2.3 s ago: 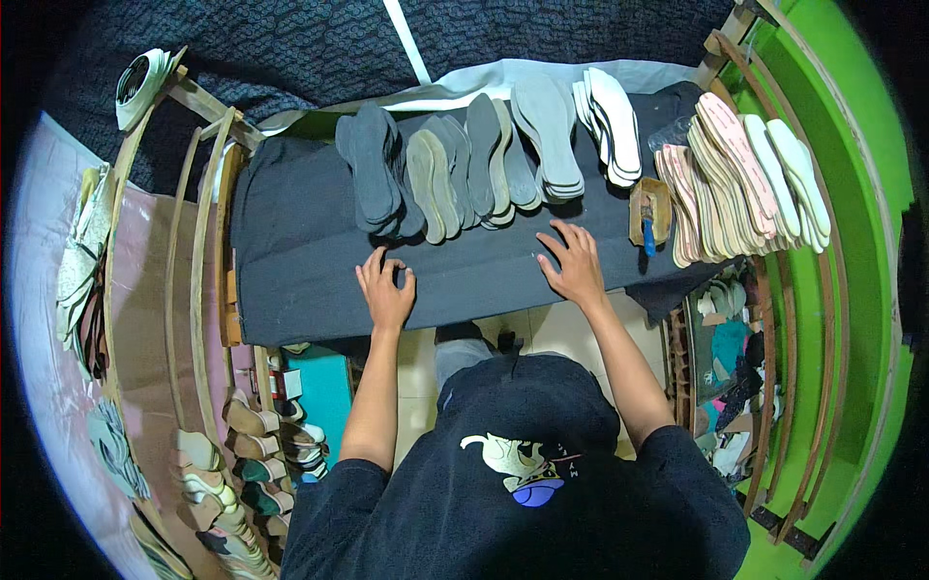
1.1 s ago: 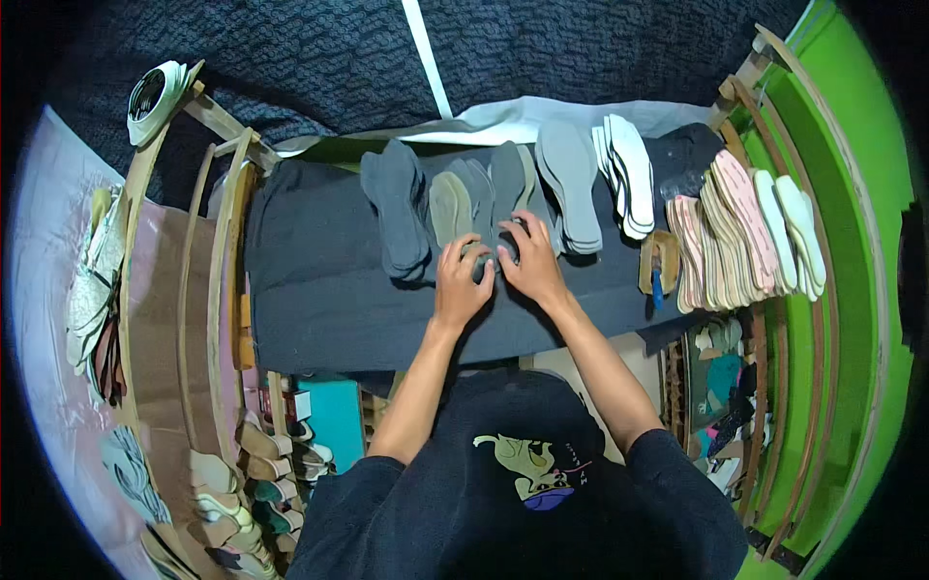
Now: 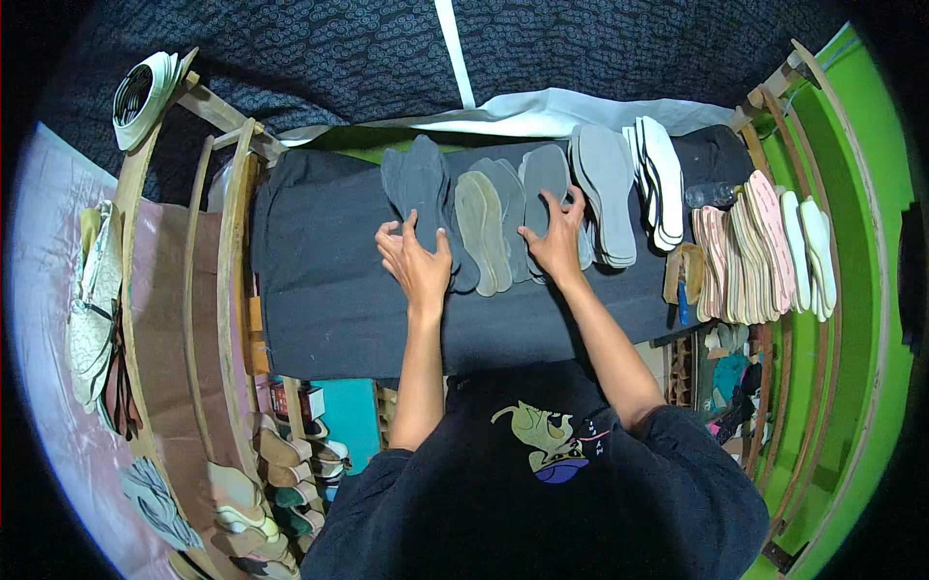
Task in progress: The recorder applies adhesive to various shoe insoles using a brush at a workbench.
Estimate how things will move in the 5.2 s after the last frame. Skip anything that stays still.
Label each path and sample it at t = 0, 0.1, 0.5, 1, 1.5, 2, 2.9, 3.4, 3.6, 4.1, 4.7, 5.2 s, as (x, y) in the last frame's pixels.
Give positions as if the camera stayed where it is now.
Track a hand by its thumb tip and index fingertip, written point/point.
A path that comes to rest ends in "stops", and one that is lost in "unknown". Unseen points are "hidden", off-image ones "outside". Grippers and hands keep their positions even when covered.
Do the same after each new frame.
medium gray insole: (540, 197) (542, 197) (537, 193) (538, 229) (515, 205) (511, 212) (543, 203) stops
dark charcoal insole: (422, 200) (422, 200) (422, 200) (422, 200) (422, 200) (422, 200) (421, 202) (442, 213) (451, 220) (529, 272) (555, 301) (567, 304)
left hand: (439, 236)/(415, 216) (443, 235)/(424, 215) (539, 233)/(529, 217) (529, 209)/(516, 203) (510, 217)/(500, 209) (495, 196)/(497, 195) (433, 236)/(403, 213) (444, 230)/(425, 211) (438, 221)/(434, 202) (458, 240)/(463, 239) (528, 322)/(515, 298) (542, 340)/(543, 305)
right hand: (524, 230)/(546, 192) (530, 228)/(553, 192) (540, 233)/(547, 205) (548, 251)/(539, 236) (544, 242)/(547, 216) (534, 254)/(530, 227) (514, 256)/(510, 226) (453, 275)/(457, 228) (485, 278)/(477, 234) (593, 270)/(590, 262) (603, 308)/(601, 278) (580, 321)/(575, 291)

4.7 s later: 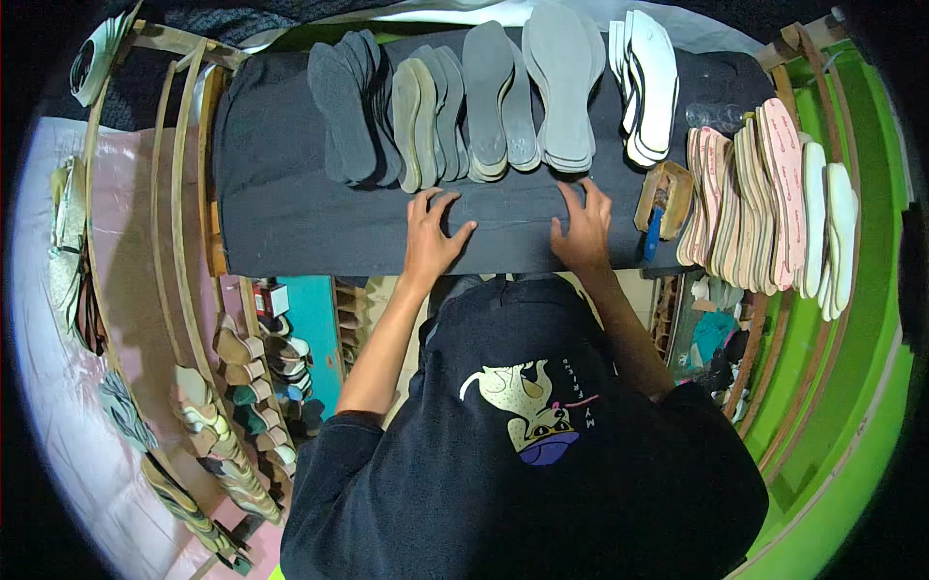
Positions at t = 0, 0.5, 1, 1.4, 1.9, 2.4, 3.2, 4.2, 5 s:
clear plastic bottle: (711, 115) (711, 115) (711, 115) (711, 115) (711, 115) (711, 115) (711, 115) (716, 119) (713, 67)
left hand: (469, 224)/(456, 196) (487, 248)/(489, 208) (460, 228)/(442, 193) (462, 225)/(447, 197) (465, 223)/(462, 196) (458, 215)/(455, 189) (613, 233)/(635, 212) (725, 105)/(735, 111) (698, 75)/(699, 39)
right hand: (564, 222)/(565, 186) (533, 231)/(530, 196) (462, 237)/(479, 196) (510, 233)/(534, 196) (542, 247)/(550, 216) (582, 246)/(588, 243) (657, 243)/(664, 216) (699, 109)/(715, 129) (685, 92)/(725, 79)

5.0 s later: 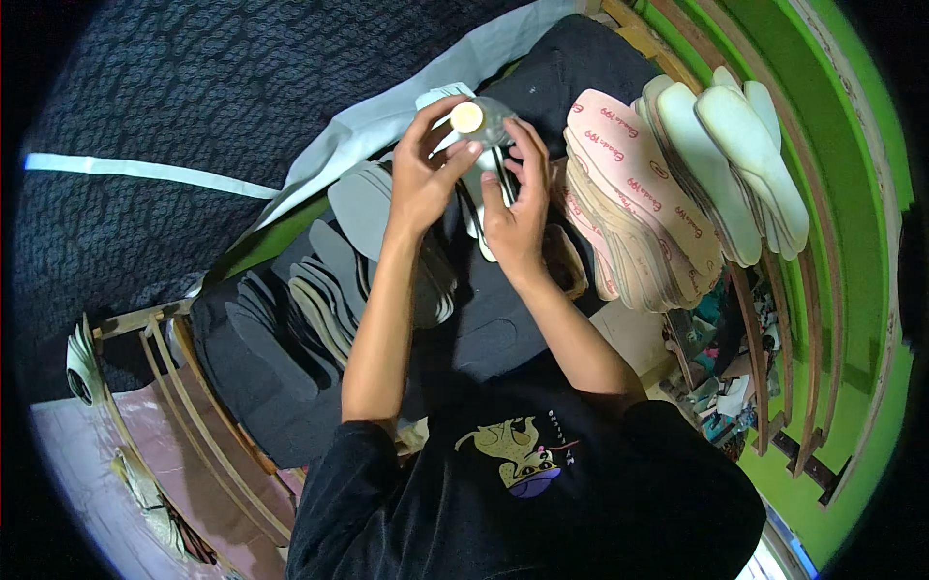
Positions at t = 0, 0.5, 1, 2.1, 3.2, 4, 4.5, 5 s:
clear plastic bottle: (489, 123) (422, 319) (413, 358) (585, 286) (588, 301) (579, 289) (645, 298) (575, 279)
yellow bottle cap: (466, 117) (372, 295) (367, 360) hidden (507, 283) (509, 285) hidden hidden
blue-handled brush: hidden (554, 297) (554, 297) (554, 297) (536, 282) (535, 301) (528, 284) (531, 289)
left hand: (479, 149)/(458, 102) (358, 298)/(379, 249) (387, 353)/(372, 329) (505, 274)/(519, 287) (539, 274)/(515, 274) (542, 274)/(513, 280) (527, 234)/(496, 243) (518, 218)/(495, 219)
right hand: (480, 179)/(508, 124) (426, 332)/(414, 267) (403, 377)/(412, 320) (574, 308)/(600, 267) (582, 325)/(607, 290) (593, 304)/(594, 287) (583, 283)/(587, 266) (593, 289)/(595, 275)

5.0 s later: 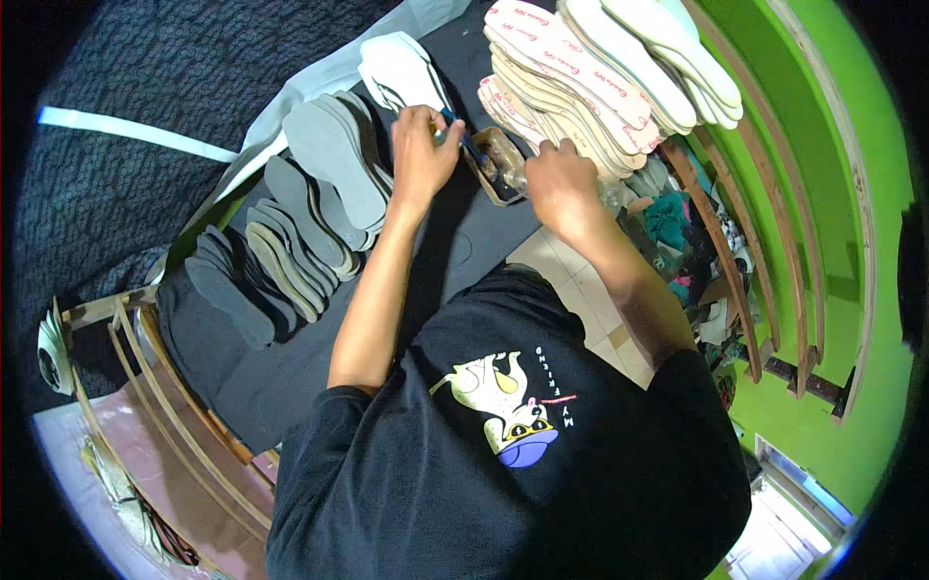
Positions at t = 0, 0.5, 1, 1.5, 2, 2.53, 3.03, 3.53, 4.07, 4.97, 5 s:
clear plastic bottle: (523, 180) (526, 188) (511, 185) (506, 219) (489, 176) (445, 41) (460, 68) stops
yellow bottle cap: hidden hidden (471, 151) (472, 171) (460, 137) (425, 7) (451, 32) (433, 48) stops
blue-handled brush: (467, 142) (461, 123) (461, 123) (461, 123) (461, 123) (461, 123) (461, 123) (461, 123) (497, 130) (510, 171) (509, 169)
left hand: (459, 125)/(438, 129) (452, 153)/(466, 161) (468, 156)/(468, 139) (468, 186)/(458, 165) (468, 187)/(466, 132) (434, 42)/(429, 5) (452, 59)/(452, 39) (434, 83)/(423, 49) (481, 182)/(478, 200) (498, 215)/(449, 180) (503, 220)/(445, 175)
right hand: (542, 189)/(543, 178) (537, 215)/(543, 178) (505, 216)/(516, 165) (506, 240)/(495, 193) (485, 209)/(487, 148) (429, 89)/(467, 14) (449, 99)/(478, 50) (466, 129)/(481, 84) (487, 154)/(500, 139) (504, 170)/(515, 166) (501, 169)/(511, 163)

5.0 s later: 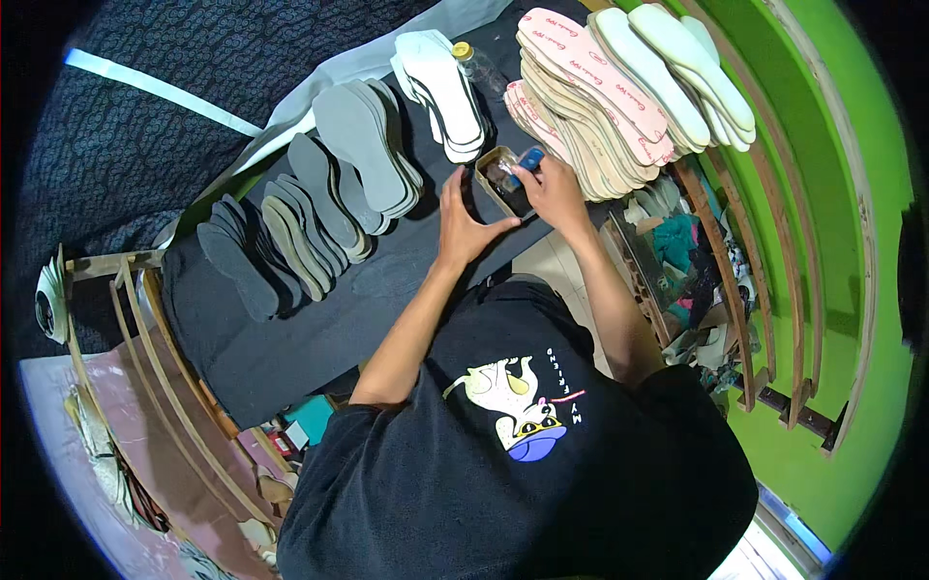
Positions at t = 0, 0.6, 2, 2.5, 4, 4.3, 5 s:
blue-handled brush: (527, 164) (530, 157) (524, 150) (519, 156) (514, 186) (510, 193) (512, 219)
left hand: (515, 221)/(463, 171) (527, 224)/(472, 161) (526, 225)/(470, 162) (527, 227)/(468, 164) (417, 291)/(394, 261) (425, 291)/(392, 262) (415, 307)/(383, 280)
right hand: (518, 170)/(528, 166) (512, 164)/(525, 159) (512, 157)/(523, 146) (512, 162)/(523, 156) (516, 181)/(522, 175) (516, 179)/(520, 171) (531, 185)/(538, 184)

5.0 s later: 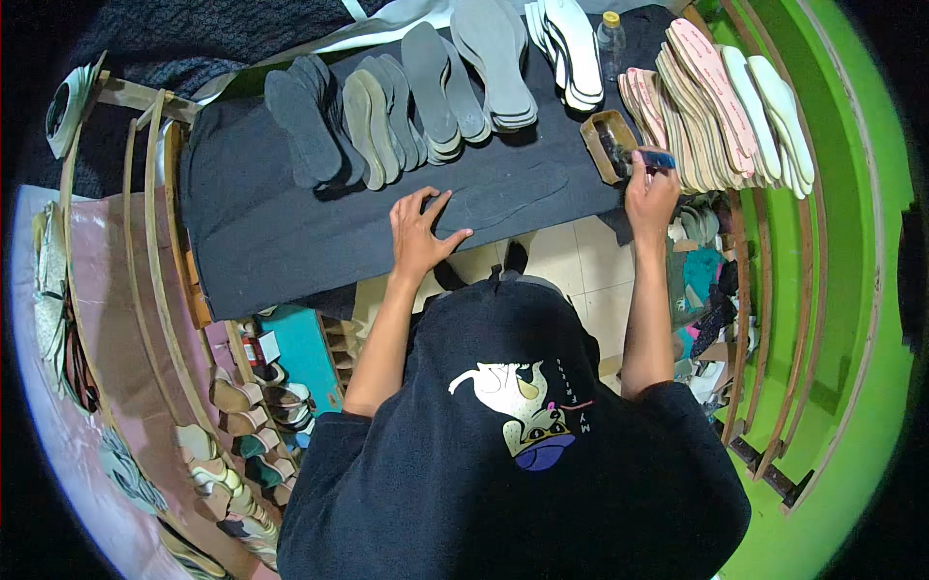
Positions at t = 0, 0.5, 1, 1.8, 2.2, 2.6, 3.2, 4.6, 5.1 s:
blue-handled brush: (647, 158) (532, 176) (494, 204) (551, 169) (509, 180) (462, 208) (516, 158) (479, 201) (448, 239)
left hand: (470, 234)/(448, 196) (471, 233)/(451, 195) (473, 233)/(452, 196) (477, 233)/(456, 196) (477, 233)/(455, 195) (468, 231)/(432, 182) (452, 231)/(435, 185) (438, 231)/(436, 225) (438, 229)/(435, 225)
right hand: (632, 154)/(635, 157) (520, 179)/(524, 179) (502, 210)/(500, 199) (534, 172)/(538, 174) (500, 187)/(504, 188) (467, 211)/(467, 205) (495, 168)/(502, 172) (475, 211)/(473, 203) (461, 237)/(454, 225)

